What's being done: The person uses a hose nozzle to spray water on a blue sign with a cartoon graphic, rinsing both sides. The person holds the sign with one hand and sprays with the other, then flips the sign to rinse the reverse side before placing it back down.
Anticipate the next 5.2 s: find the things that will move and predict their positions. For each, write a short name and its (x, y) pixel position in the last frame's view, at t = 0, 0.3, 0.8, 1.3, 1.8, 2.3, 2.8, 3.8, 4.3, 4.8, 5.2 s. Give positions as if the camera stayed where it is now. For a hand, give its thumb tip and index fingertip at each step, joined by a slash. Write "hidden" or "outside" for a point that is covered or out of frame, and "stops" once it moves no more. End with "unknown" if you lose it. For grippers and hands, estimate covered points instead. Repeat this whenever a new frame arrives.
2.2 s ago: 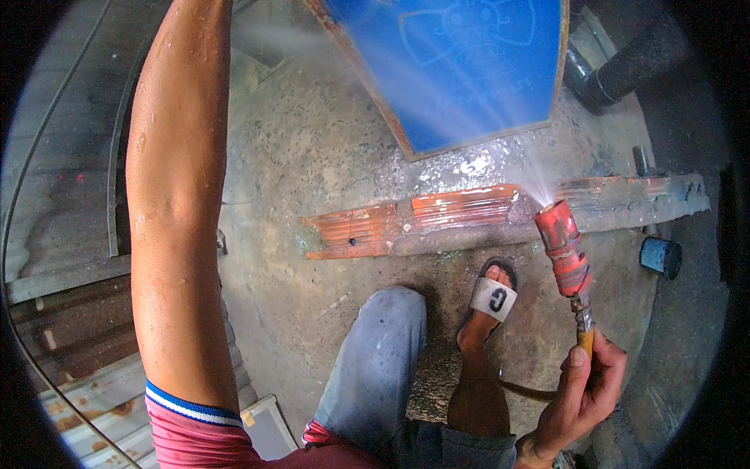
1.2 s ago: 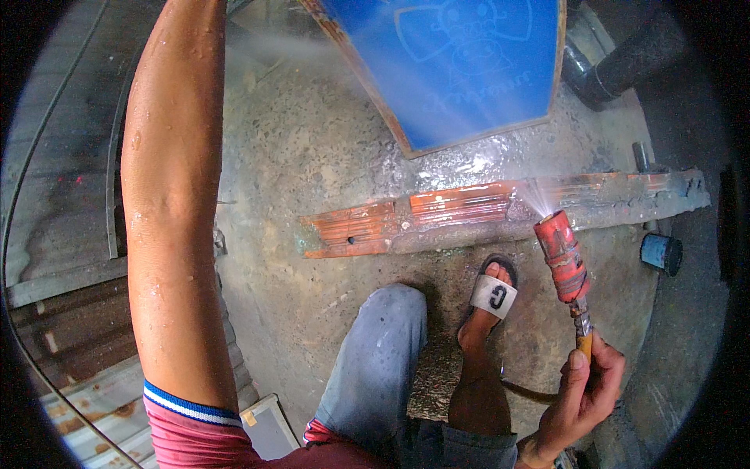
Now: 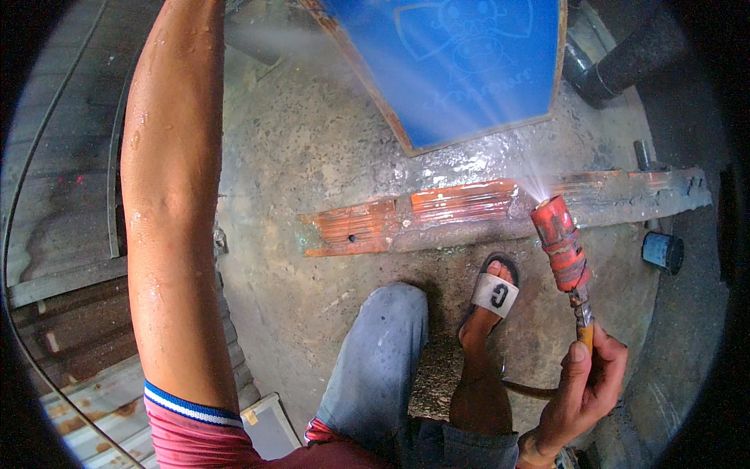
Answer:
blue framed sign with cartoon graphic: (451, 45) (452, 44) (450, 45) (450, 45) (450, 38) (450, 37) (450, 37) (452, 33) stops
red spray nozzle on yellow hose: (564, 252) (568, 254) (580, 250) (580, 247) (585, 250) (580, 242) (587, 236) (643, 243) (639, 258) (627, 243) (620, 243)
right hand: (585, 343)/(591, 332) (588, 342)/(595, 331) (595, 342)/(600, 331) (596, 339)/(603, 326) (600, 342)/(605, 330) (598, 337)/(604, 324) (602, 334)/(608, 321) (640, 334)/(642, 324) (639, 345)/(644, 333) (635, 336)/(639, 325) (631, 337)/(635, 326)

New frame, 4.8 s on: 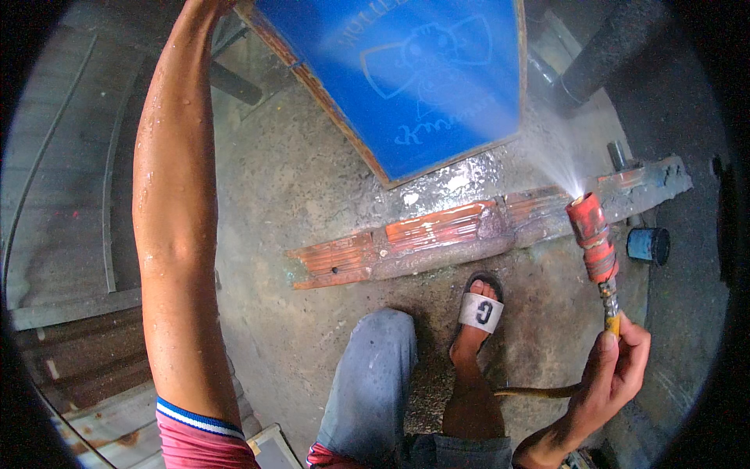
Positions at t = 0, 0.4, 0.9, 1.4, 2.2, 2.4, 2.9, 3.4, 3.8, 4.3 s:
red spray nozzle on yellow hose: (595, 245) (588, 247) (592, 243) (583, 250) (584, 254) (582, 255) (580, 258) (577, 255) (577, 256) (585, 257)
right hand: (614, 332)/(618, 320) (610, 333)/(614, 322) (611, 332)/(614, 320) (603, 339)/(606, 328) stops

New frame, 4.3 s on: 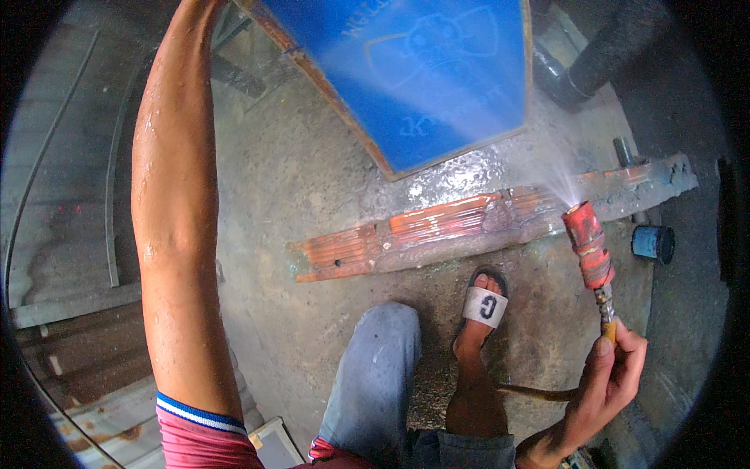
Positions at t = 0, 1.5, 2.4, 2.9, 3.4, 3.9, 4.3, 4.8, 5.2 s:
red spray nozzle on yellow hose: (591, 252) (599, 249) (629, 251) (617, 250) (616, 246) (617, 241) (619, 245) (632, 241) (629, 243)
right hand: (609, 339)/(613, 329) (616, 334)/(619, 324) (642, 334)/(643, 325) (634, 330)/(636, 321) (633, 328)/(635, 319) (633, 324)/(636, 316) (637, 326)/(638, 317) stops

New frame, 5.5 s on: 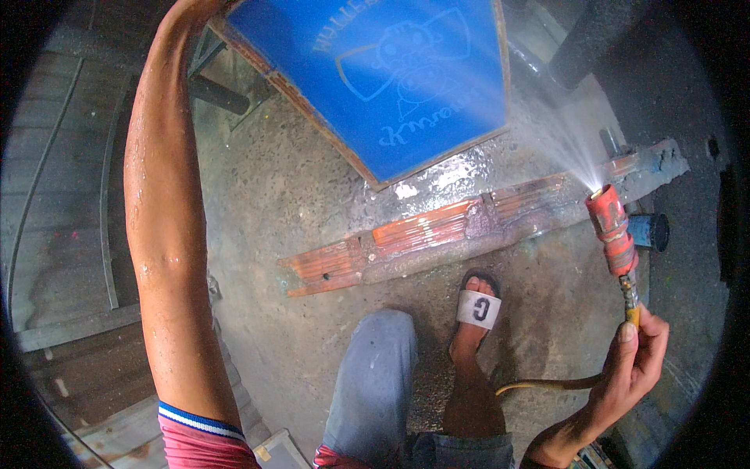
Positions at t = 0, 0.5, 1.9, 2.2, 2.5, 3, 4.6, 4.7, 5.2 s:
blue framed sign with cartoon graphic: (386, 62) (386, 62) (382, 57) (382, 60) (381, 59) (383, 58) (374, 53) (378, 54) (388, 58)

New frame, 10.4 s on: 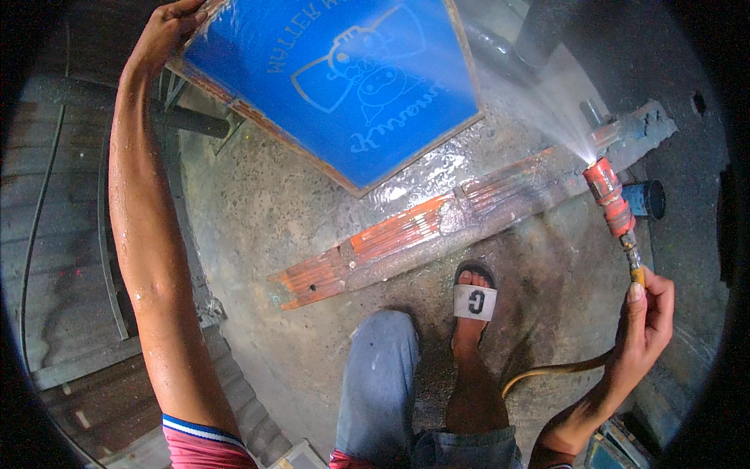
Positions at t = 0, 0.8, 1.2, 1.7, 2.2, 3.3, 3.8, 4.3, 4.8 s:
red spray nozzle on yellow hose: (613, 205) (615, 199) (616, 195) (613, 194) (609, 196) (601, 194) (599, 193) (585, 220) (560, 232)
right hand: (638, 286)/(638, 279) (642, 279)/(642, 272) (641, 279)/(641, 271) (641, 277)/(639, 271) (637, 279)/(638, 269) (634, 277)/(634, 267) (630, 280)/(632, 273) (616, 302)/(618, 289) (599, 304)/(600, 296)

